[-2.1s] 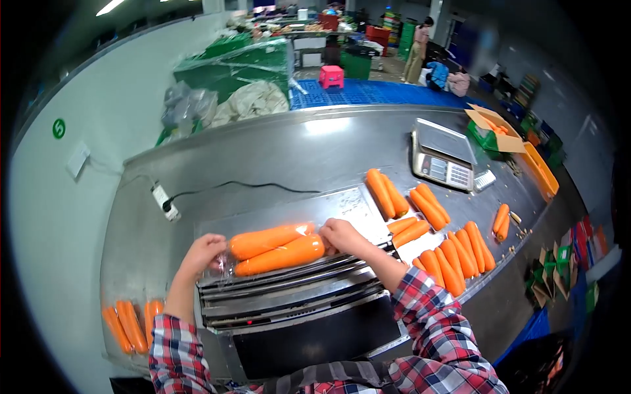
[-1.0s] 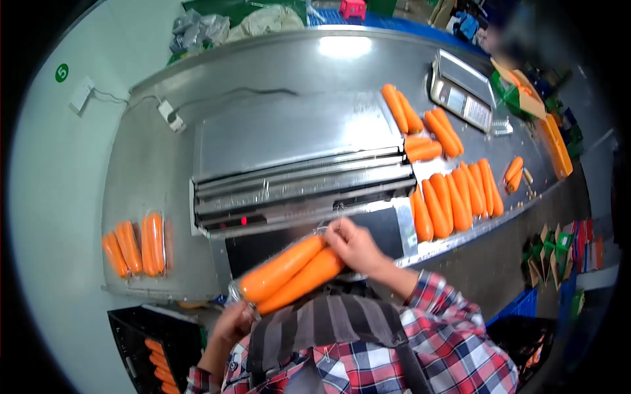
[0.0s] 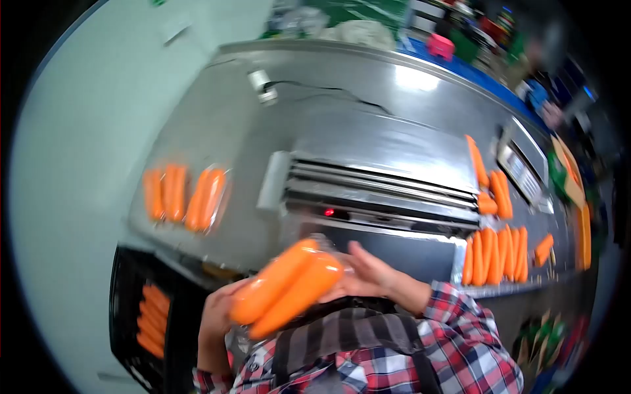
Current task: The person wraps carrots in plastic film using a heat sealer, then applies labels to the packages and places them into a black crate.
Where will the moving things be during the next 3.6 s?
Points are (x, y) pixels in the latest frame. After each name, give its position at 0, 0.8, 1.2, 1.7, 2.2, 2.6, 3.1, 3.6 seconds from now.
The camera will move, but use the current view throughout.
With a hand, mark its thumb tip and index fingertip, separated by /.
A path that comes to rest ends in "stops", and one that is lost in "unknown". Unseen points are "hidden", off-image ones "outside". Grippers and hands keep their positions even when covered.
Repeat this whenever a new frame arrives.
tray of two carrots: (287, 287) (275, 185) stops
tray of two carrots: (501, 194) (501, 194) (501, 194) (493, 196) (515, 167) (433, 142) (376, 151) (376, 151)

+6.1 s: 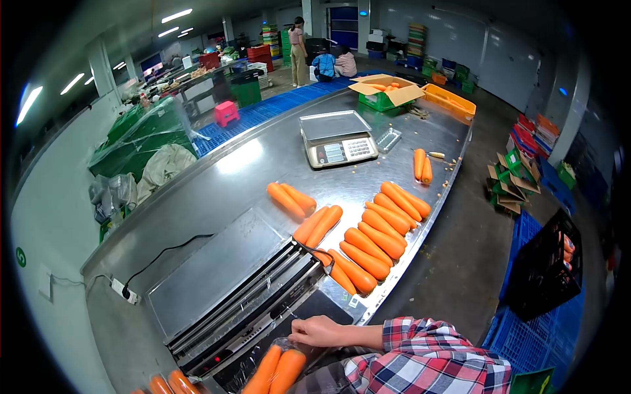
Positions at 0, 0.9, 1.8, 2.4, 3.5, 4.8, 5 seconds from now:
tray of two carrots: (276, 371) (303, 375) (265, 382) (134, 352) hidden (145, 336) (145, 336)
tray of two carrots: (292, 199) (292, 199) (292, 199) (292, 199) (292, 199) (275, 187) (231, 235)
left hand: (230, 393)/(231, 388) (236, 374)/(240, 369) outside/(237, 392) (134, 376)/(142, 368) (230, 202)/(233, 207) (237, 195)/(237, 201) (193, 251)/(196, 257)
right hand: (292, 337)/(298, 334) (267, 366)/(271, 365) (279, 341)/(274, 348) (257, 385)/(253, 386) (320, 206)/(321, 206) (303, 165)/(303, 167) (253, 200)/(253, 203)

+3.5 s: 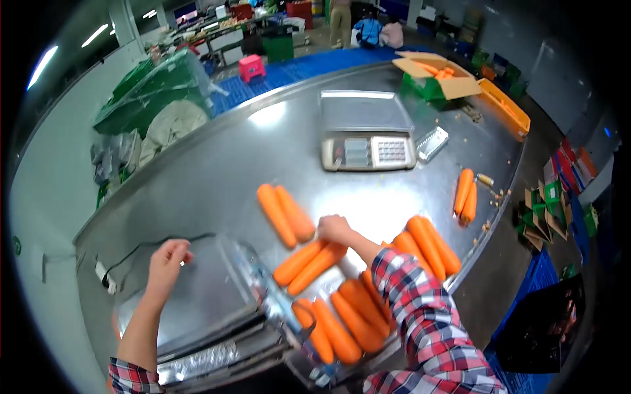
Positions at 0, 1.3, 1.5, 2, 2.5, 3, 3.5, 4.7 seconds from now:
tray of two carrots: (286, 214) (246, 228) (183, 287) (151, 328) (151, 328) (151, 328) (151, 328) (155, 330)
left hand: (179, 246)/(186, 248) (189, 235)/(194, 236) (141, 300)/(147, 300) (132, 362)/(129, 360) (139, 376)/(134, 379) (141, 380)/(139, 383) (141, 368)/(146, 372) (118, 314)/(113, 315)
right hand: (321, 230)/(323, 228) (294, 195)/(293, 197) (210, 243)/(212, 245) (196, 302)/(199, 300) (170, 348)/(169, 340) (223, 331)/(232, 329) (206, 347)/(212, 345) (164, 297)/(173, 301)

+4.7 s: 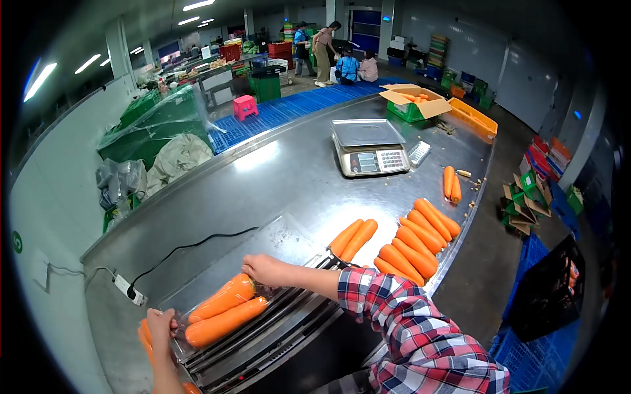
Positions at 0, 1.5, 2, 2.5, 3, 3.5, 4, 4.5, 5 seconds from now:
tray of two carrots: (225, 310) outside outside outside outside (130, 355) (135, 360) stops
tray of two carrots: (353, 238) (353, 238) (353, 238) (353, 238) (353, 238) (353, 238) (353, 238) (344, 248) (362, 224)
left hand: (166, 310)/(158, 312) outside outside outside outside (123, 363)/(132, 358) (97, 359)/(105, 353) (334, 245)/(337, 252) (343, 221)/(338, 231)
right hand: (244, 267)/(251, 272) (331, 353)/(335, 349) (323, 393)/(317, 391) (319, 392)/outside outside (289, 385)/(280, 388) (379, 271)/(372, 276) (369, 226)/(371, 225) (382, 203)/(383, 203)

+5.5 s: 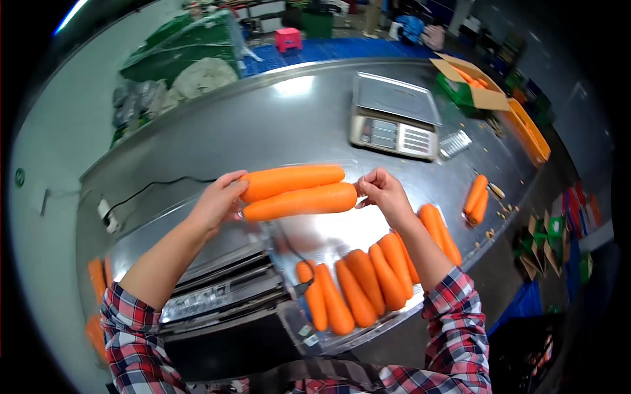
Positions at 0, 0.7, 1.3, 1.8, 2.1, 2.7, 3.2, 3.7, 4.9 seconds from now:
tray of two carrots: (298, 191) (148, 268) (150, 268) (148, 269) (148, 269) (148, 269) (148, 271) (144, 305) outside
left hand: (246, 182)/(247, 178) (120, 270)/(122, 264) (118, 272)/(120, 265) (123, 317)/(120, 322) (133, 307)/(132, 314) (67, 259)/(71, 264) (120, 258)/(122, 260) (110, 299)/(117, 311) (139, 384)/(144, 386)
right hand: (361, 181)/(361, 183) (171, 275)/(160, 247) (178, 251)/(183, 244) (232, 282)/(242, 282) (197, 296)/(211, 296) (127, 212)/(130, 224) (170, 241)/(182, 250) (181, 285)/(192, 293) outside

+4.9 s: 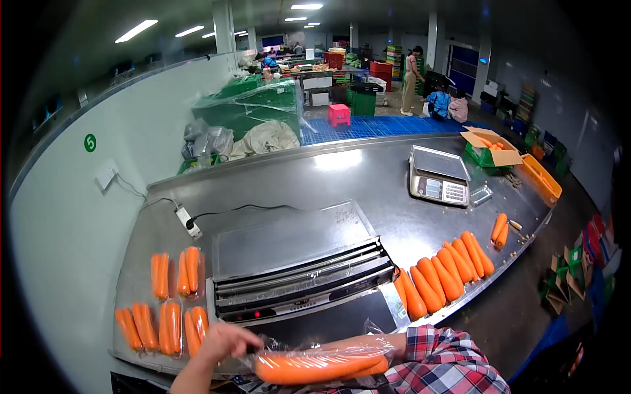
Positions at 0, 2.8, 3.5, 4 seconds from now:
left hand: (253, 340)/(258, 343) (311, 178)/(320, 187) (381, 201)/(377, 209) (437, 213)/(433, 210)
right hand: (322, 372)/(302, 378) (412, 370)/(400, 360) (489, 285)/(483, 287) (493, 283)/(485, 287)

